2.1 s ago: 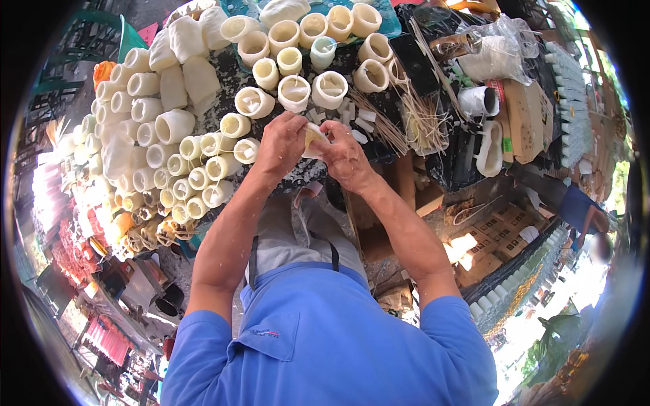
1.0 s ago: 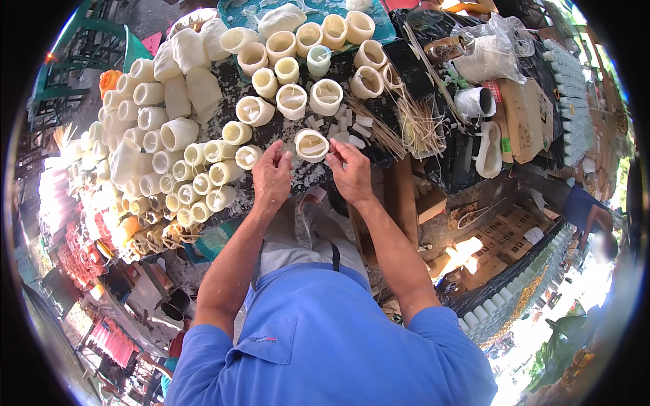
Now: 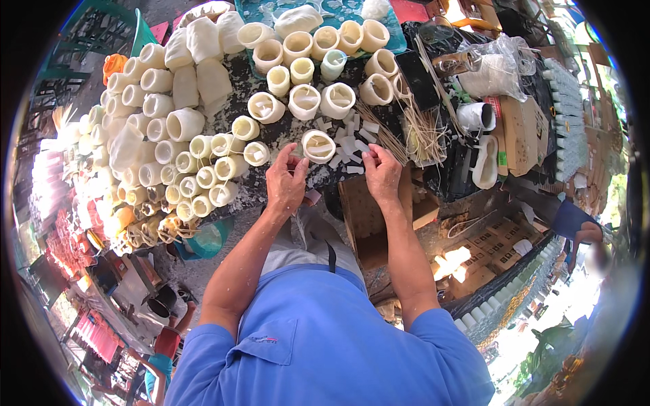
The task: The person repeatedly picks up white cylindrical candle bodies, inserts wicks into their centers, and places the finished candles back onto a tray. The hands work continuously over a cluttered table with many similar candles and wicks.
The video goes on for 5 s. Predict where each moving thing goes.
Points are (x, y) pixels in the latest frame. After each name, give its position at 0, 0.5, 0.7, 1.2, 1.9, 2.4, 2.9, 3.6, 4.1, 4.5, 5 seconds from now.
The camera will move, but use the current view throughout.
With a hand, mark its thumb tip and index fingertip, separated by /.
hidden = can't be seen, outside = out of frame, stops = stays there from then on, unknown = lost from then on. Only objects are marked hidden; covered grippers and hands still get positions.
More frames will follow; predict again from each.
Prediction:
small white wax strip: hidden hidden hidden (328, 135) (318, 142) (318, 142) (322, 143) (320, 140) (317, 150) stops
left hand: (305, 160)/(295, 145) (307, 167)/(302, 153) (307, 179)/(303, 165) (307, 157)/(299, 146) (313, 154)/(307, 140) (314, 156)/(308, 141) (311, 148)/(305, 142) (313, 150)/(306, 144) (306, 151)/(306, 144) (305, 151)/(303, 146) (296, 159)/(294, 143)
right hand: (364, 153)/(368, 145) (348, 151)/(346, 140) (351, 147)/(348, 141) (340, 139)/(341, 134) (328, 145)/(324, 137) (330, 147)/(323, 135) (328, 144)/(328, 130) (330, 136)/(334, 130) (317, 154)/(321, 147) (330, 142)/(332, 139) (348, 173)/(354, 161)

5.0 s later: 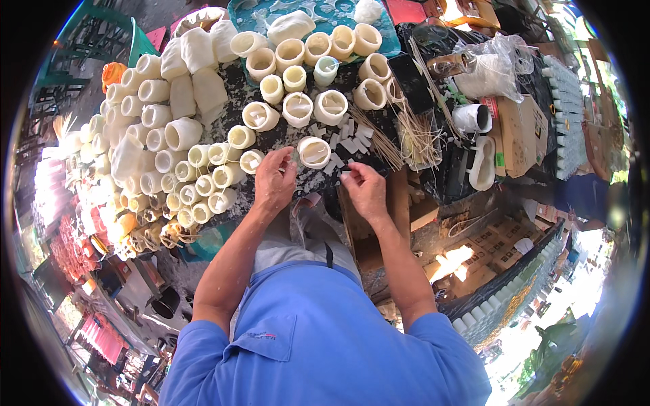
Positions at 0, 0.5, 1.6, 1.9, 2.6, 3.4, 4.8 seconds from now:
cream cylindrical candle mold: (314, 152) (316, 152) (288, 126) (227, 81) (257, 96) hidden (233, 96)
white cylindrical candle mold: (198, 50) (198, 50) (198, 50) (198, 50) (198, 50) (200, 60) (302, 191)
left hand: (292, 166)/(290, 149) (303, 175)/(297, 144) (269, 158)/(260, 112) (226, 106)/(224, 78) (248, 111)/(248, 85) (193, 125)/(162, 94) (321, 204)/(306, 172)
right hand: (343, 177)/(349, 166) (311, 172)/(325, 137) (278, 159)/(286, 109) (230, 104)/(227, 68) (246, 96)/(248, 73) (220, 57)/(225, 41) (376, 161)/(380, 154)

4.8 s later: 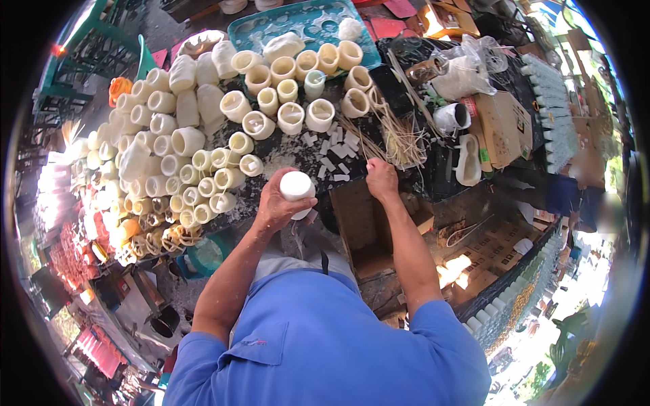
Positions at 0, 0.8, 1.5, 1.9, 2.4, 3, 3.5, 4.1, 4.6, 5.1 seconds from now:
white cylindrical candle mold: (297, 191) (299, 196) (299, 196) (304, 201) (295, 208) (298, 223) (300, 218) (306, 188) (319, 186) (309, 162)
thin waxed wick: (364, 148) (367, 195) (347, 201) (328, 183) (306, 195) (302, 181) (313, 183) (326, 210) hidden hidden
left hand: (314, 202)/(300, 174) (313, 206)/(300, 184) (312, 206)/(301, 180) (317, 211)/(310, 181) (308, 217)/(296, 189) (316, 212)/(309, 191) (318, 198)/(311, 181) (286, 159)/(301, 164) (294, 173)/(302, 174) (293, 171)/(298, 164)
right hand: (366, 166)/(369, 160) (318, 195)/(318, 191) (305, 197)/(306, 194) (309, 198)/(310, 195) (309, 197)/(305, 186) (297, 187)/(299, 185) (308, 191)/(307, 189) (324, 213)/(327, 213) (332, 202)/(332, 203) (313, 170)/(317, 169)

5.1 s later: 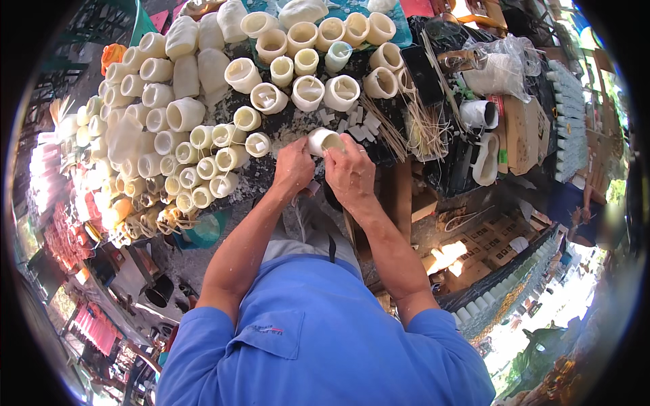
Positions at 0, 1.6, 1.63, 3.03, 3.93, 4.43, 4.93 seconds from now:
bunch of white wax strips: hidden hidden hidden (364, 125) (325, 144) (339, 145) (331, 135)
left hand: (304, 150)/(309, 142) (312, 143)/(312, 138) (312, 143)/(312, 137) (312, 140)/(313, 135) (312, 139)/(313, 134) (310, 141)/(312, 136) (312, 150)/(316, 143)
right hand: (328, 154)/(333, 152) (343, 153)/(349, 145) (345, 155)/(350, 147) (359, 134)/(372, 117) (329, 163)/(334, 135) (334, 156)/(337, 135) (333, 138)/(337, 126)

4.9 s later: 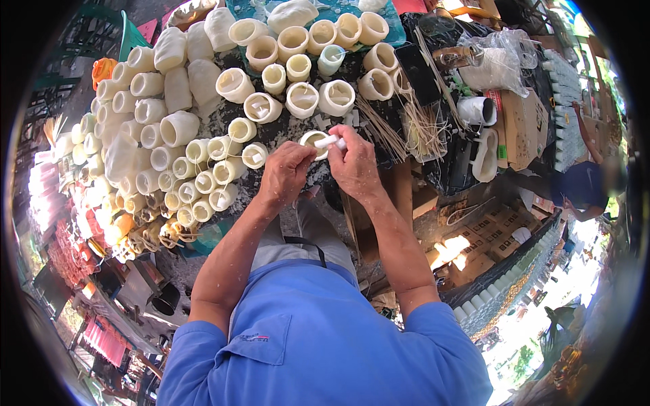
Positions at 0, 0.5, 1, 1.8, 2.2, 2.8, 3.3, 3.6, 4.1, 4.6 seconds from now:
bunch of white wax strips: (328, 142) (327, 146) (318, 149) (355, 137) (339, 149) (351, 137) hidden hidden hidden hidden
short white wax piece: hidden hidden hidden hidden hidden hidden (343, 143) (316, 152) stops
left hand: (310, 158)/(313, 151) (309, 155)/(311, 150) (310, 143)/(309, 138) (309, 165)/(311, 159) (310, 165)/(312, 160) (307, 159)/(308, 154) (307, 148)/(306, 143) (308, 141)/(308, 137) (307, 148)/(305, 143) (306, 151)/(302, 140)
right hand: (330, 144)/(333, 132) (325, 145)/(324, 133) (326, 155)/(327, 138) (350, 141)/(344, 130) (333, 154)/(333, 138) (346, 138)/(354, 135) (338, 149)/(344, 134) (319, 161)/(319, 148) (355, 168)/(358, 158) (356, 158)/(358, 150)

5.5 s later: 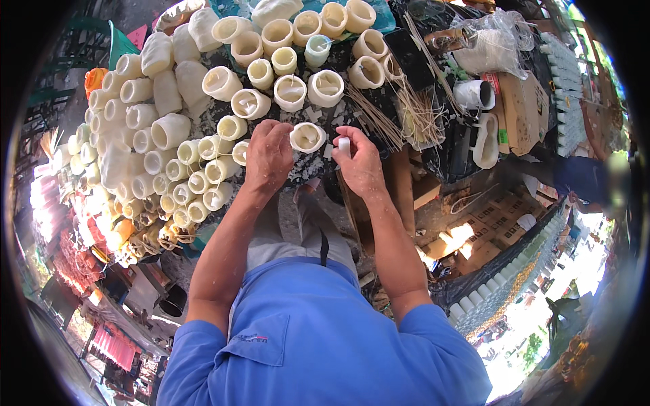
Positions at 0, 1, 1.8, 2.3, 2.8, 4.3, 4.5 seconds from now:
white cylindrical candle mold: (308, 137) (308, 137) (308, 137) (306, 138) (310, 139) (212, 114) (218, 114)
white wax block: (343, 146) (320, 184) hidden hidden hidden hidden hidden
small white wax chip: hidden (351, 144) (351, 141) (305, 141) (310, 143) hidden hidden
left hand: (292, 138)/(293, 128) (314, 190)/(312, 183) (293, 164)/(285, 144) (301, 157)/(291, 131) (308, 161)/(294, 128) (214, 118)/(230, 102) (214, 122)/(228, 99)
right hand: (328, 149)/(335, 134) (316, 191)/(317, 177) (348, 146)/(353, 136) (321, 149)/(314, 140) (318, 153)/(320, 124) (229, 122)/(234, 109) (223, 89)/(223, 78)

